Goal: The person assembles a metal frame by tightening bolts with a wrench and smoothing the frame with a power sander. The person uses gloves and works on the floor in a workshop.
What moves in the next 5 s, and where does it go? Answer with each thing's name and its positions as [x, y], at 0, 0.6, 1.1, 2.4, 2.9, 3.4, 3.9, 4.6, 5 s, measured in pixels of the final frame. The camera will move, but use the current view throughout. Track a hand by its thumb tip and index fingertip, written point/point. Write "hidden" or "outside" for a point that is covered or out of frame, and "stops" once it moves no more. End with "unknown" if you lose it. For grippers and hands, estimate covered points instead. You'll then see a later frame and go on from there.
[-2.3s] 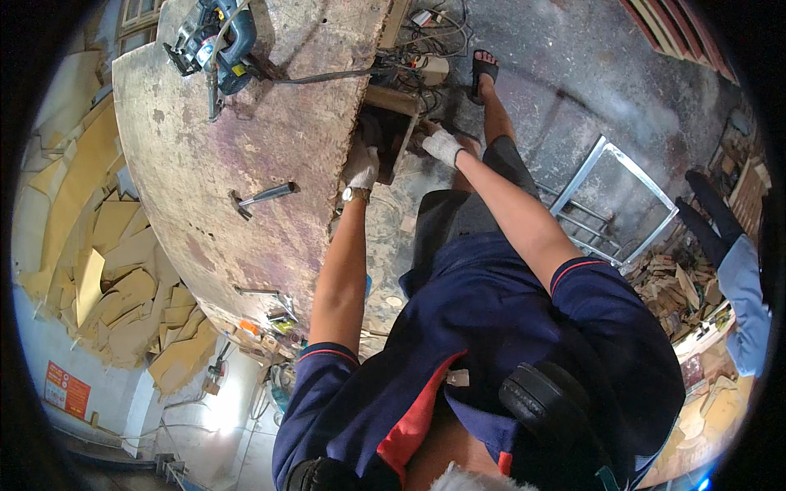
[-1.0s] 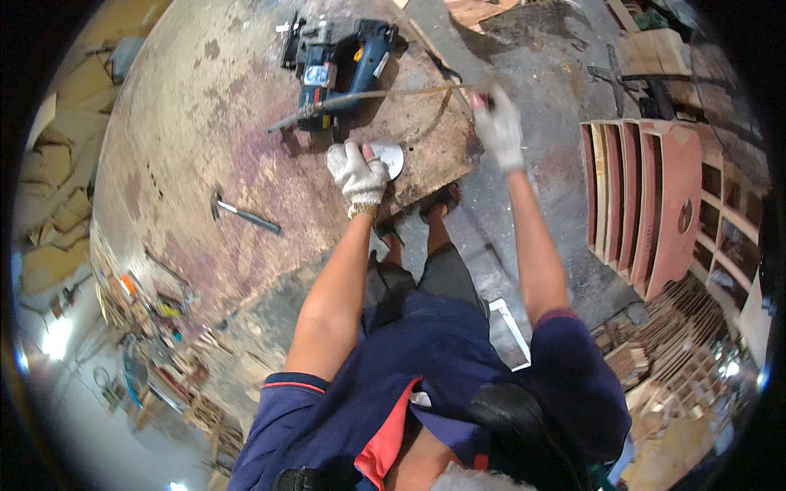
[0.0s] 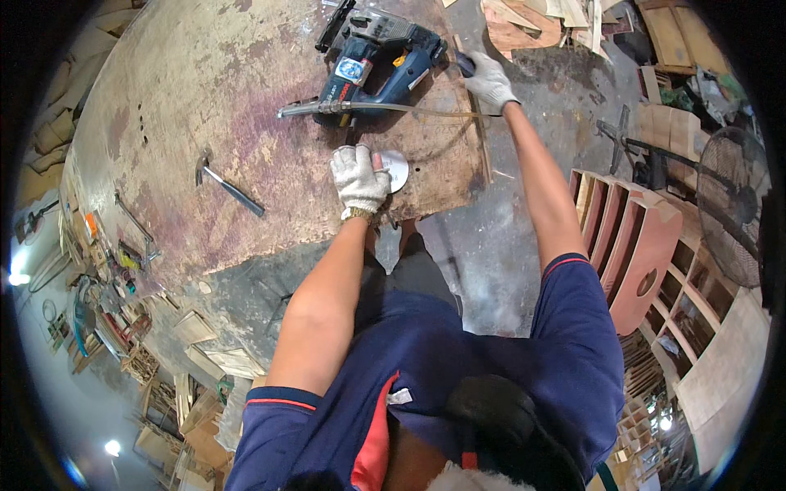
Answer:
blue angle grinder with yellow pad: [464, 63] [528, 196] [319, 245] [218, 235] [210, 237] [210, 237] [214, 223] stops
round red sanding disc: [389, 171] [392, 160] [260, 170] [332, 203] [331, 199] [265, 180] [264, 160] stops
left hand: [376, 157]/[367, 152] [381, 147]/[369, 141] [249, 177]/[249, 175] [274, 167]/[269, 159] [245, 154]/[241, 151] [244, 180]/[248, 166] [248, 167]/[245, 155] stops
right hand: [462, 75]/[464, 55] [505, 214]/[515, 213] [336, 266]/[355, 242] [337, 214]/[351, 205] [332, 213]/[351, 197] [272, 188]/[287, 167] [276, 165]/[288, 152] stops

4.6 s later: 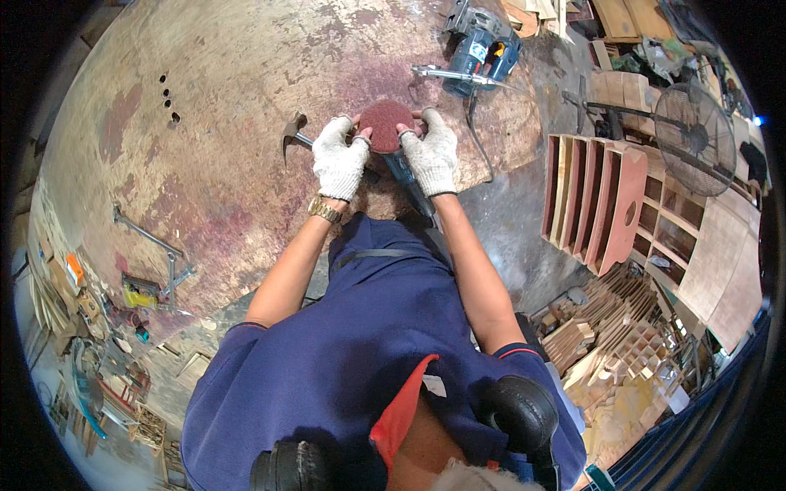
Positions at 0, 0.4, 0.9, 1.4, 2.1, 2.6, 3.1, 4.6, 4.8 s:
blue angle grinder with yellow pad: [399, 169] [399, 169] [411, 171] [437, 195] [412, 155] [417, 271] [341, 438] [329, 446] [330, 439]
round red sanding disc: [386, 126] [386, 127] [399, 121] [388, 97] [374, 66] [351, 323] [351, 419] [353, 432] [353, 424]
left hand: [368, 132]/[358, 119] [367, 134]/[358, 120] [400, 111]/[394, 72] [410, 126]/[408, 92] [439, 118]/[425, 130] [434, 229]/[430, 224] [326, 409]/[332, 401] [309, 443]/[311, 435] [307, 436]/[310, 427]
right hand: [402, 129]/[412, 118] [401, 131]/[412, 119] [403, 131]/[412, 124] [461, 219]/[456, 213] [396, 334]/[393, 329] [311, 385]/[307, 378] [322, 411]/[322, 397] [337, 440]/[331, 428] [338, 435]/[333, 423]

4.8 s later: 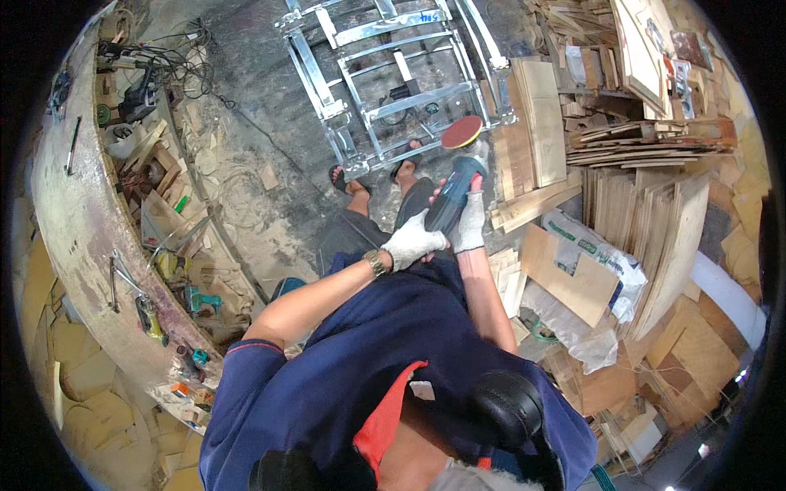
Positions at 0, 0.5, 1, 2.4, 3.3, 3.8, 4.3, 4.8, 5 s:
blue angle grinder with yellow pad: [453, 194] [466, 141] [460, 113] [448, 90] [436, 84] stops
round red sanding disc: [462, 133] [464, 94] [442, 79] [423, 68] [410, 60] [397, 59] stops
black and silver linear actuator: [409, 83] [409, 83] [409, 83] [405, 105] [405, 102] stops
left hand: [446, 241]/[440, 225] [471, 185]/[444, 167] [476, 124]/[460, 132] [405, 84]/[391, 90] [386, 62]/[385, 65] [399, 80]/[388, 76] stops
right hand: [486, 177]/[453, 175] [490, 124]/[457, 138] [454, 106]/[451, 112] [440, 82]/[439, 87] [426, 72]/[425, 79] [418, 74]/[420, 80] stops

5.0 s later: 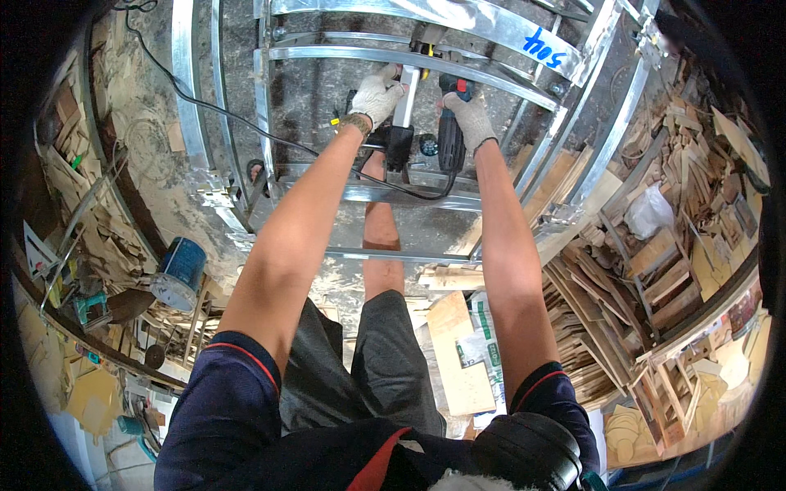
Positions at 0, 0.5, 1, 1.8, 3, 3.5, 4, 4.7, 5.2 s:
left hand: [406, 86]/[396, 69] [412, 71]/[408, 47] [411, 72]/[410, 50] [408, 73]/[405, 53] [408, 72]/[399, 66] [409, 72]/[397, 67] [410, 70]/[394, 66] [407, 73]/[400, 57] [408, 71]/[399, 58]
right hand: [443, 97]/[446, 99] [445, 97]/[441, 104] [444, 96]/[444, 97] [441, 98]/[442, 102] [442, 97]/[444, 102] [442, 97]/[445, 100] [445, 96]/[446, 102] [447, 83]/[448, 85] [443, 84]/[445, 82]

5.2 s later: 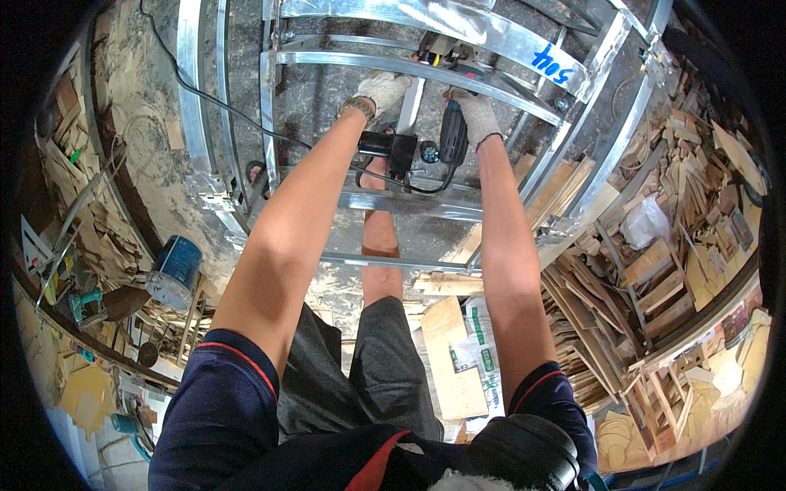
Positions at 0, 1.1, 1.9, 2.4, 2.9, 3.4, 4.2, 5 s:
blue angle grinder with yellow pad: [456, 117] [455, 116] [456, 124] [461, 184] [419, 272] [47, 339] hidden hidden
round red sanding disc: [435, 59] [435, 58] [439, 65] [464, 113] [469, 175] hidden hidden hidden
left hand: [413, 78]/[403, 64] [407, 78]/[408, 61] [413, 85]/[399, 75] [432, 174]/[409, 173] [412, 313]/[396, 299] [112, 291]/[103, 258] unknown
right hand: [447, 92]/[448, 90] [447, 92]/[452, 89] [453, 96]/[453, 96] [463, 157]/[456, 160] [460, 245]/[443, 232] [178, 308]/[186, 242] [271, 303]/[289, 283] [464, 88]/[455, 85]

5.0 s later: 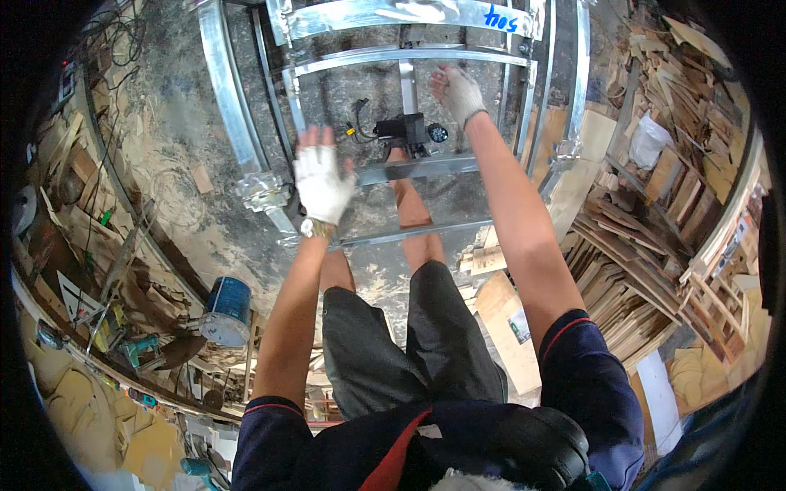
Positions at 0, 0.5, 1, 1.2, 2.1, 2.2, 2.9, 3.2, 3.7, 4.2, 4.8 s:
left hand: [348, 156]/[329, 124] [334, 141]/[307, 118] [333, 143]/[309, 123] [333, 142]/[310, 120] [335, 142]/[312, 121] [336, 143]/[313, 122] [335, 143]/[312, 122] [336, 144]/[311, 124] [337, 143]/[313, 123] [336, 137]/[312, 117] [337, 128]/[311, 107]
right hand: [445, 67]/[438, 67] [414, 37]/[408, 37] [443, 56]/[434, 58] [439, 49]/[429, 45] [428, 37]/[420, 34] [428, 39]/[421, 35] [429, 40]/[423, 36] [442, 27]/[435, 23] [417, 44]/[411, 41] [395, 84]/[392, 81] [397, 87]/[397, 81]

